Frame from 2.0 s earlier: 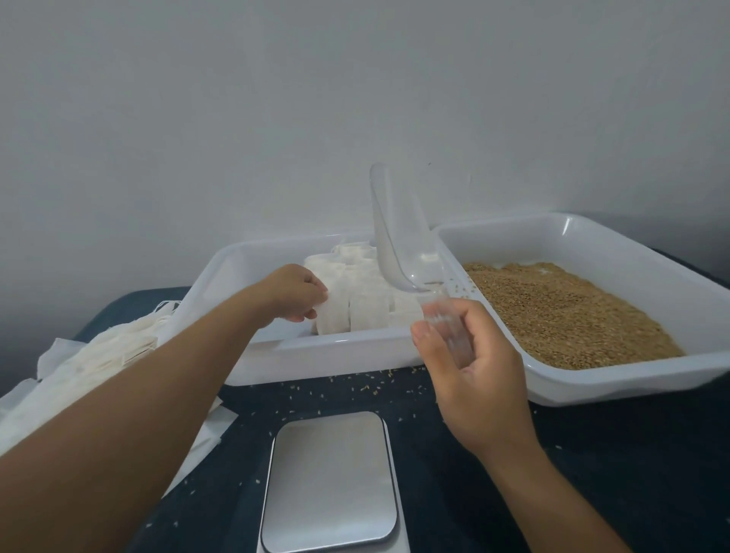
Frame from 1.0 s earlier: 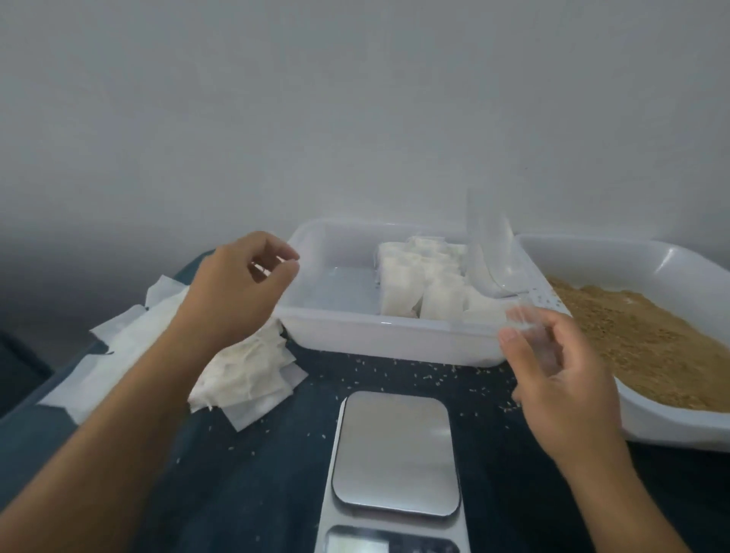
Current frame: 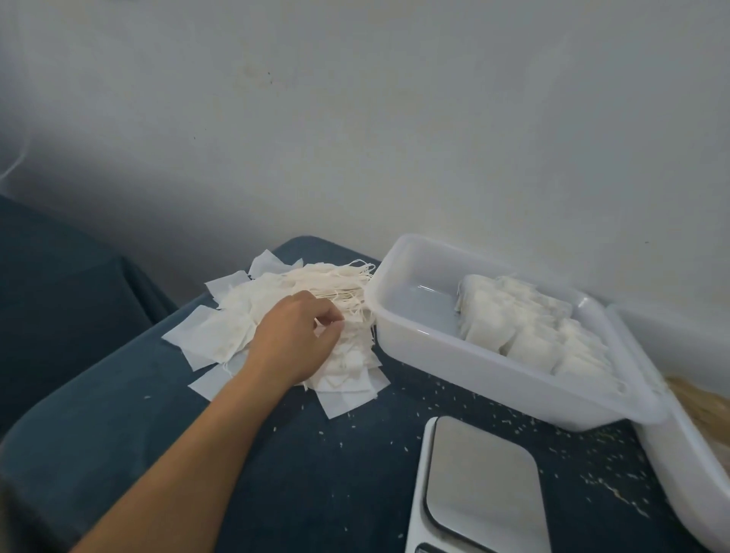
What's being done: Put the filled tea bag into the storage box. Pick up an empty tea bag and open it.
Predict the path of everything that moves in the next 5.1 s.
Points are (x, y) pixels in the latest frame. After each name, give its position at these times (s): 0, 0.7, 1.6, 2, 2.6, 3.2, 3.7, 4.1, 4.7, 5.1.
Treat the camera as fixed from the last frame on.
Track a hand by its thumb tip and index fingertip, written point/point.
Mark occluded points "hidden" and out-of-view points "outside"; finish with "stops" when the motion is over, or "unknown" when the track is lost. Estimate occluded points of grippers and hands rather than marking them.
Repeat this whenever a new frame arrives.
white drawstring tea bag: hidden hidden (431, 407) (526, 421) (502, 388) (503, 385) (507, 386) (525, 401) (537, 400) (529, 399)

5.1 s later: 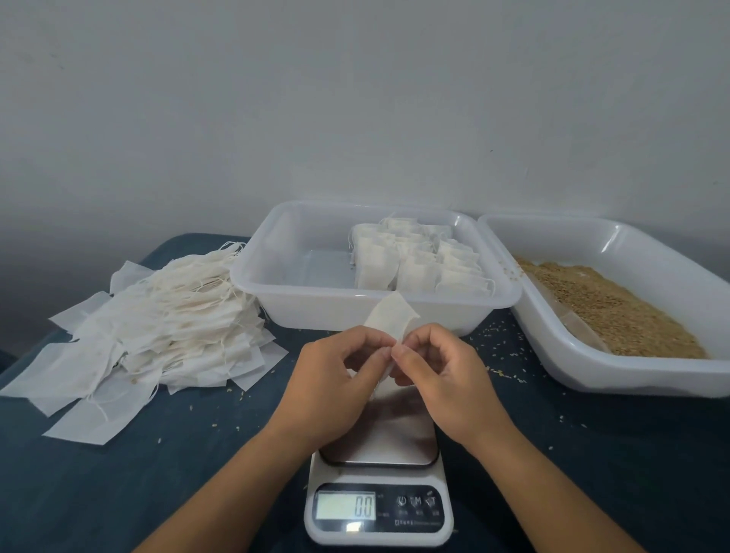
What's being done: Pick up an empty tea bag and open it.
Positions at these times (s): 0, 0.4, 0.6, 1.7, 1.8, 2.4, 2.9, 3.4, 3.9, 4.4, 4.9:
white drawstring tea bag: (391, 319) (388, 329) (390, 326) (387, 328) (385, 328) (386, 330) (380, 331) (391, 338) (378, 333) (377, 341) (376, 331)
left hand: (389, 347)/(400, 348) (381, 344)/(377, 325) (385, 351)/(372, 339) (386, 354)/(374, 349) (389, 356)/(376, 351) (386, 340)/(354, 344) (391, 354)/(366, 356) (390, 345)/(357, 345) (398, 357)/(370, 357) (368, 342)/(348, 344) (374, 349)/(356, 346)
right hand: (395, 348)/(399, 356) (410, 349)/(407, 361) (396, 342)/(396, 358) (395, 341)/(390, 352) (401, 342)/(395, 355) (392, 348)/(394, 347) (392, 348)/(393, 351) (403, 343)/(399, 352) (398, 352)/(392, 346) (408, 350)/(399, 340) (395, 362)/(390, 346)

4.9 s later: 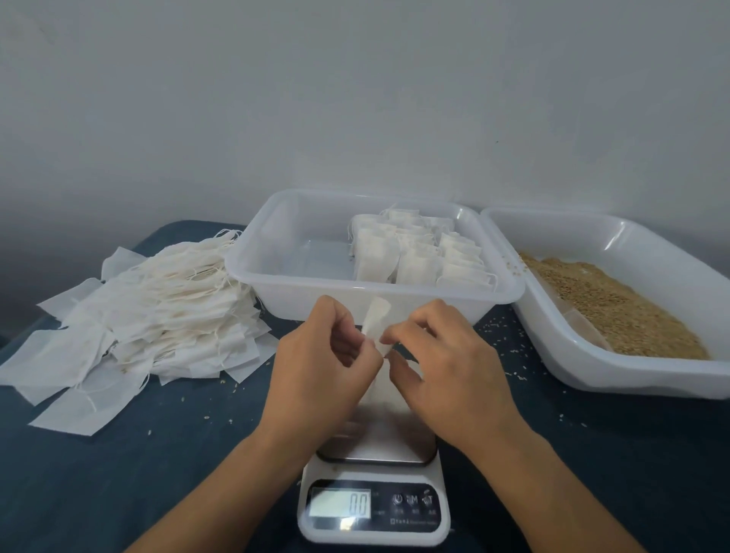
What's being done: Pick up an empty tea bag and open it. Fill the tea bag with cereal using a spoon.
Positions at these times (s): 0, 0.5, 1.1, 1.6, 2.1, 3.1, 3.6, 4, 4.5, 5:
clear plastic scoop: (570, 316) (570, 316) (570, 316) (570, 316) (570, 316) (570, 316) (570, 316) (570, 316) (565, 296) (558, 281)
white drawstring tea bag: (375, 326) (376, 361) (384, 373) (408, 359) (419, 349) (405, 356) (406, 351) (410, 340) stops
left hand: (373, 344)/(354, 341) (359, 341)/(349, 339) (378, 336)/(372, 330) (419, 375)/(439, 336) (446, 386)/(467, 370) (433, 393)/(438, 362) (437, 382)/(432, 363) (437, 369)/(422, 341) (439, 369)/(429, 355) (436, 362)/(432, 334)
right hand: (394, 358)/(389, 342) (398, 366)/(401, 373) (392, 377)/(398, 379) (429, 350)/(423, 355) (436, 346)/(426, 363) (415, 350)/(423, 368) (433, 349)/(424, 350) (569, 315)/(587, 306) (571, 311)/(604, 332) (582, 281)/(617, 295)

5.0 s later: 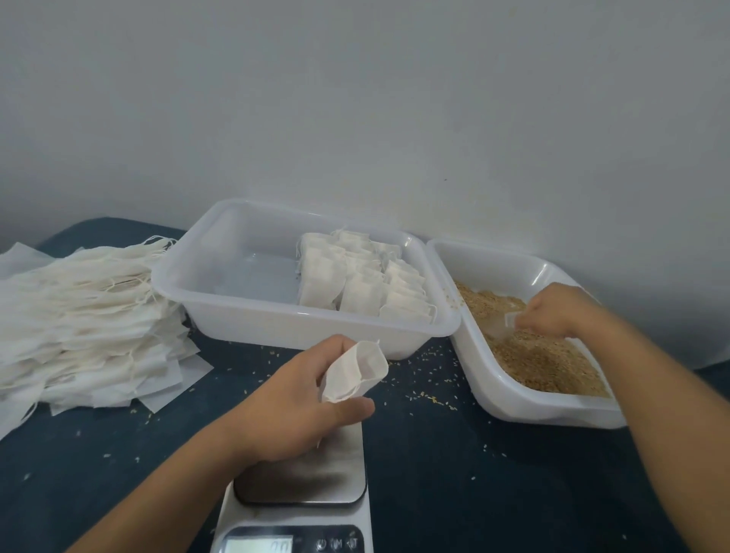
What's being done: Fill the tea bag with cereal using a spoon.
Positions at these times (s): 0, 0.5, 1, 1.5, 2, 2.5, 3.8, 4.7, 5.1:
clear plastic scoop: (490, 318) (499, 306) (500, 258) (395, 346) (371, 364) (363, 369) (381, 359) (319, 254) (359, 235)
white drawstring tea bag: (352, 373) (343, 358) (333, 344) (331, 342) (339, 359) (343, 362) (332, 348) (314, 366) (347, 352)
left hand: (373, 398)/(371, 370) (362, 383)/(351, 361) (353, 365)/(345, 339) (352, 359)/(340, 335) (359, 377)/(342, 358) (363, 381)/(348, 357) (356, 366)/(340, 349) (350, 376)/(358, 364) (361, 369)/(389, 346)
right hand: (511, 318)/(538, 333) (528, 321)/(546, 345) (531, 288)/(533, 326) (501, 353)/(488, 339) (488, 353)/(481, 343) (485, 352)/(480, 340) (484, 370)/(481, 357) (341, 341)/(349, 326) (360, 321)/(382, 317)

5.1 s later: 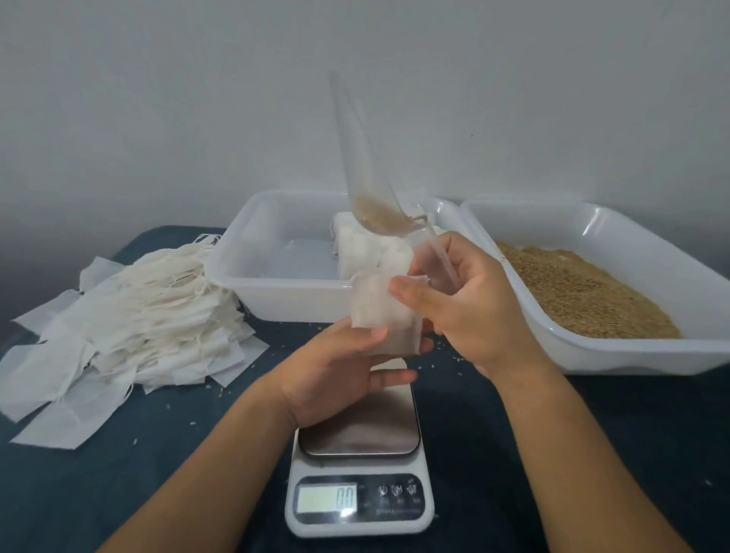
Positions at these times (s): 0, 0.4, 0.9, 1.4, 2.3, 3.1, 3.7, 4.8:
clear plastic scoop: (371, 182) (384, 190) (401, 203) (325, 303) (393, 241) (375, 258) (346, 277) (341, 224)
white drawstring tea bag: (386, 315) (389, 304) (391, 309) (361, 383) (362, 378) (362, 378) (362, 377) (346, 311)
left hand: (398, 325)/(426, 304) (403, 333)/(412, 312) (378, 301)/(390, 291) (349, 371)/(359, 343) (302, 309)/(300, 307) (319, 327)/(308, 350) (323, 325)/(312, 343) (355, 335)/(344, 328)
right hand: (391, 280)/(414, 274) (398, 280)/(418, 276) (410, 291)/(436, 290) (373, 360)/(396, 351) (412, 291)/(433, 304) (395, 327)/(418, 332) (372, 341)/(404, 343) (382, 294)/(401, 284)

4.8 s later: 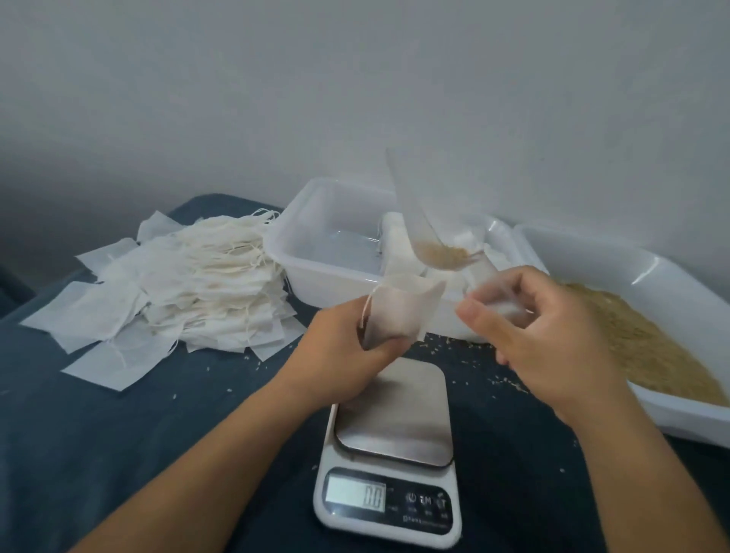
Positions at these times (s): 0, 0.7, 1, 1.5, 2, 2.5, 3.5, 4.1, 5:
clear plastic scoop: (428, 226) (477, 299) (479, 295) (482, 292) (487, 295) (430, 265) (505, 231) (427, 261) (485, 248)
white drawstring tea bag: (399, 312) (384, 313) (390, 314) (392, 318) (393, 313) (339, 260) (432, 346) (407, 382) (403, 378)
left hand: (406, 338)/(394, 329) (385, 326)/(375, 334) (385, 329)/(380, 335) (390, 330)/(383, 336) (392, 328)/(379, 339) (353, 282)/(346, 280) (429, 358)/(434, 336) (391, 364)/(392, 359) (348, 292)/(347, 294)
right hand: (459, 304)/(474, 297) (562, 340)/(542, 272) (568, 321)/(546, 270) (576, 309)/(554, 267) (565, 342)/(551, 301) (425, 348)/(433, 353) (449, 329)/(476, 340) (427, 351)/(452, 355) (485, 306)/(495, 296)

